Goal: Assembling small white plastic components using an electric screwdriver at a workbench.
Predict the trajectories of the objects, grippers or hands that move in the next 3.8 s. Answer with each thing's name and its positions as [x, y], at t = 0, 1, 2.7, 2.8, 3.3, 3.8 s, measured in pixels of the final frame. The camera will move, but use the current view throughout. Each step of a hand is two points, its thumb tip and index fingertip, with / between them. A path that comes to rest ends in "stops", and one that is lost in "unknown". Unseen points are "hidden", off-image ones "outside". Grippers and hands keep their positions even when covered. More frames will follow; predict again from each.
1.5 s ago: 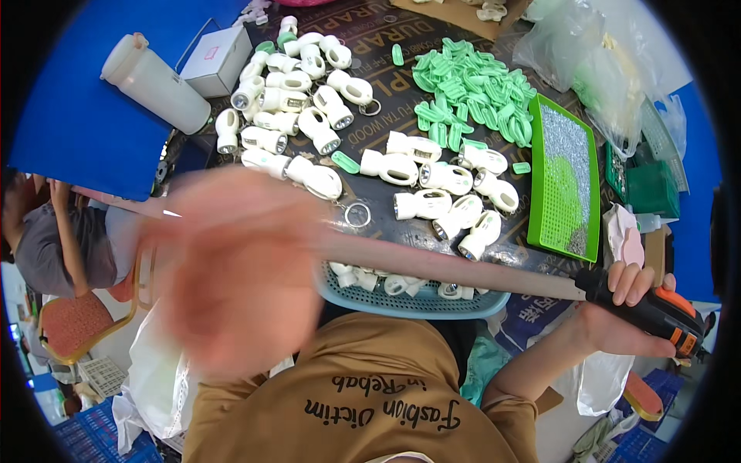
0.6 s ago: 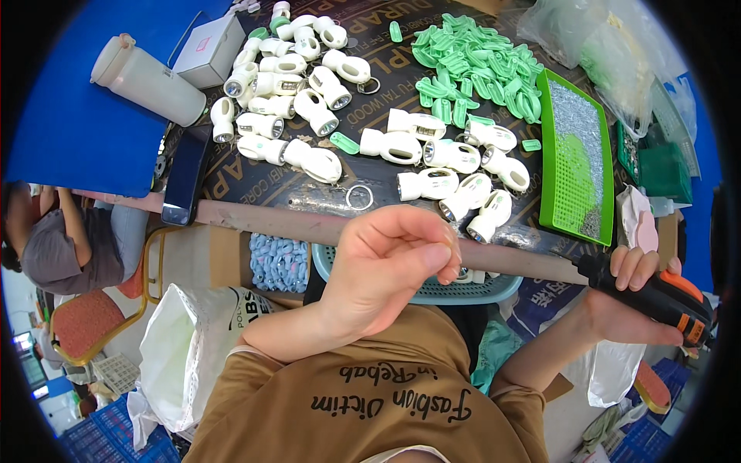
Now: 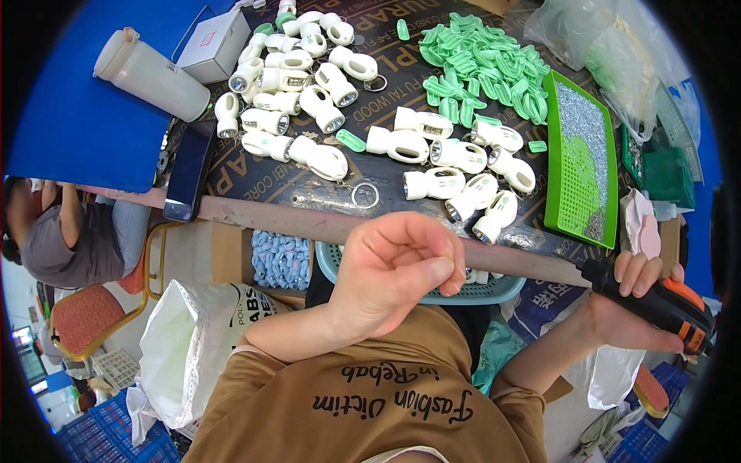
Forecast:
left hand: [440, 269]/[442, 256] [423, 303]/[477, 273] [415, 279]/[432, 278] [422, 284]/[436, 279] [370, 219]/[433, 233] [358, 258]/[380, 252]
right hand: [671, 363]/[673, 266] [670, 362]/[670, 270] [669, 352]/[662, 263] stops

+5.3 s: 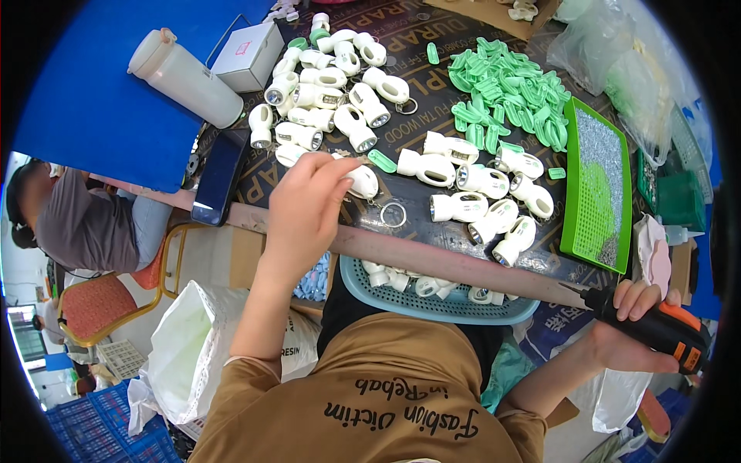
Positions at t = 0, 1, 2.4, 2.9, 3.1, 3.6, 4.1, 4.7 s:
black and orange electric screwdriver: [650, 325] [671, 177] [656, 181] [636, 168] [630, 163] [631, 187] [636, 214] [691, 255]
white keychain flashlight: [352, 178] [471, 245] [464, 234] [469, 233] [471, 232] [473, 235] [473, 234] [501, 193]
left hand: [343, 185]/[351, 171] [454, 202]/[482, 226] [487, 242]/[494, 216] [494, 246]/[499, 219] [494, 246]/[500, 220] [493, 246]/[499, 224] [496, 246]/[498, 225] [508, 149]/[502, 133]
right hand: [666, 379]/[669, 291] [692, 192]/[657, 148] unknown

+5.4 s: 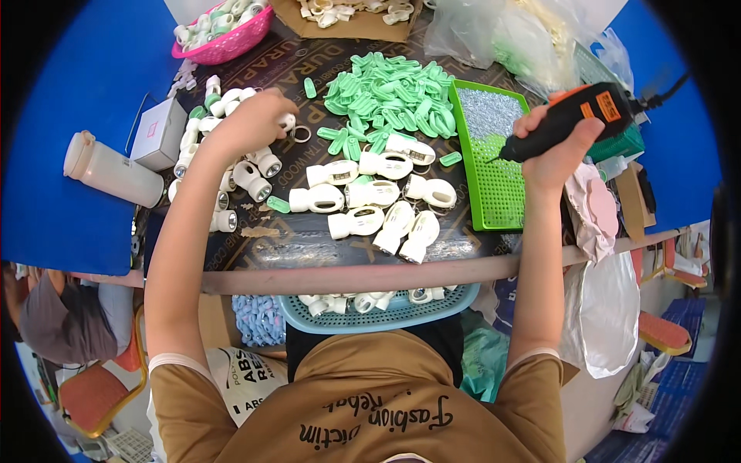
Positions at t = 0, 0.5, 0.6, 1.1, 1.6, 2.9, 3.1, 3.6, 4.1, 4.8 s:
black and orange electric screwdriver: [570, 120] [556, 109] [555, 110] [548, 127] [445, 144] [454, 192] [567, 209] [618, 166] [558, 102] [553, 101]
white keychain flashlight: [278, 119] [336, 188] [342, 227] [364, 252] [362, 253] [367, 257] [381, 253] [379, 169] stops
white keychain flashlight: [264, 160] [264, 160] [264, 160] [264, 160] [264, 160] [264, 160] [264, 160] [268, 155] [273, 150] [312, 166]
left hand: [276, 132]/[293, 111] [362, 187]/[354, 171] [364, 215]/[360, 197] [388, 257]/[383, 221] [388, 255]/[385, 228] [391, 268]/[388, 235] [400, 265]/[404, 233] [306, 121]/[283, 119] [296, 153]/[280, 127] [336, 171]/[338, 148]
right hand: [603, 127]/[554, 95] [584, 107]/[537, 89] [583, 106]/[535, 90] [659, 163]/[536, 71] [635, 207]/[401, 77] [582, 277]/[402, 137] [684, 290]/[566, 112] [677, 212]/[614, 119] [587, 100]/[543, 83] [579, 93]/[538, 83]

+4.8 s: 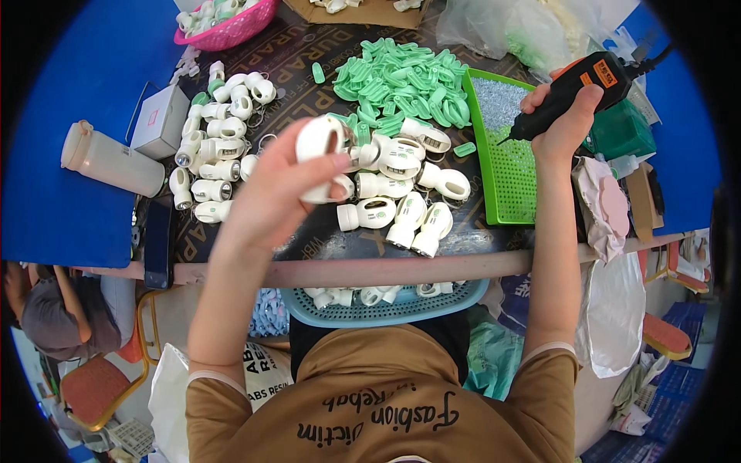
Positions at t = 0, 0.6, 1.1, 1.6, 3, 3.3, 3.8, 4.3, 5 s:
black and orange electric screwdriver: [572, 96] [585, 130] [472, 120] [478, 131] [626, 150] [612, 136] [582, 99] [570, 94] [575, 94]
white keychain flashlight: [320, 154] [378, 230] [379, 232] [382, 233] [399, 132] [366, 120] stops
white keychain flashlight: [262, 88] [262, 88] [262, 88] [262, 88] [262, 88] [262, 88] [266, 92] [311, 123] [371, 239]
left hand: [345, 159]/[347, 136] [403, 232]/[408, 204] [403, 236]/[408, 206] [405, 239]/[410, 209] [403, 154]/[400, 119] [313, 88]/[319, 77] [258, 95]/[279, 84] [327, 101]/[333, 101] [391, 242]/[391, 216]
right hand: [600, 90]/[556, 76] [693, 183]/[586, 69] [708, 271]/[433, 39] [671, 243]/[422, 68] [622, 123]/[622, 99] [601, 110]/[609, 98] [552, 82]/[562, 79] [539, 80]/[551, 76] [546, 76]/[554, 73]

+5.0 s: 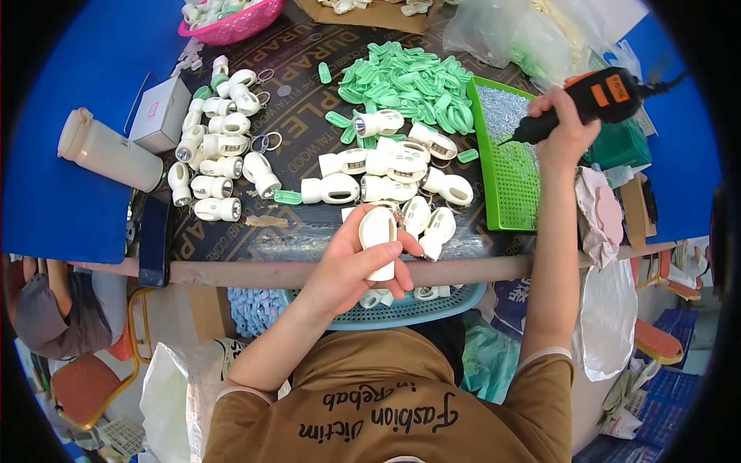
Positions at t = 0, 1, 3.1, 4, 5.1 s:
black and orange electric screwdriver: [579, 106] [488, 121] [623, 173] hidden [600, 123]
white keychain flashlight: [377, 240] [372, 241] [405, 111] stops
white keychain flashlight: [261, 175] [261, 175] [253, 172] [373, 240] [386, 244]
left hand: [397, 243]/[397, 218] [400, 247]/[400, 221] [271, 161]/[248, 163] [381, 224]/[389, 216] [408, 244]/[414, 221]
right hand: [553, 88]/[560, 86] [440, 130]/[424, 52] [616, 146]/[618, 135] unknown

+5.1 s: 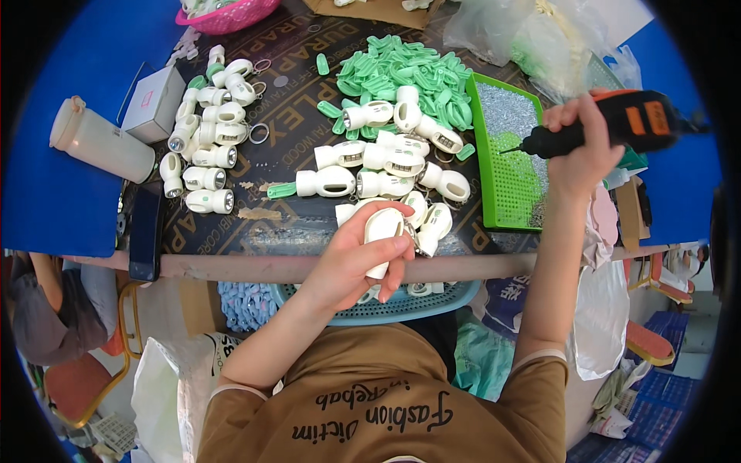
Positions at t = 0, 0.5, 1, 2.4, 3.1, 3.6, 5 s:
black and orange electric screwdriver: [602, 125] [561, 164] [542, 155] [541, 244] [632, 216] [607, 145] [594, 123]
white keychain flashlight: [383, 238] [385, 240] [384, 240] [380, 240] [404, 123] stops
white keychain flashlight: [240, 89] [240, 89] [240, 89] [240, 89] [240, 89] [239, 89] [392, 237]
left hand: [406, 239]/[412, 216] [407, 240]/[412, 215] [408, 240]/[412, 216] [407, 243]/[408, 218] [350, 86]/[344, 79] [229, 98]/[254, 86] [409, 239]/[410, 205]
right hand: [583, 99]/[589, 92] [551, 133]/[528, 66] [513, 162]/[499, 92] [483, 228]/[519, 172] [635, 197]/[639, 177] [592, 122]/[599, 118] [574, 101]/[581, 95]

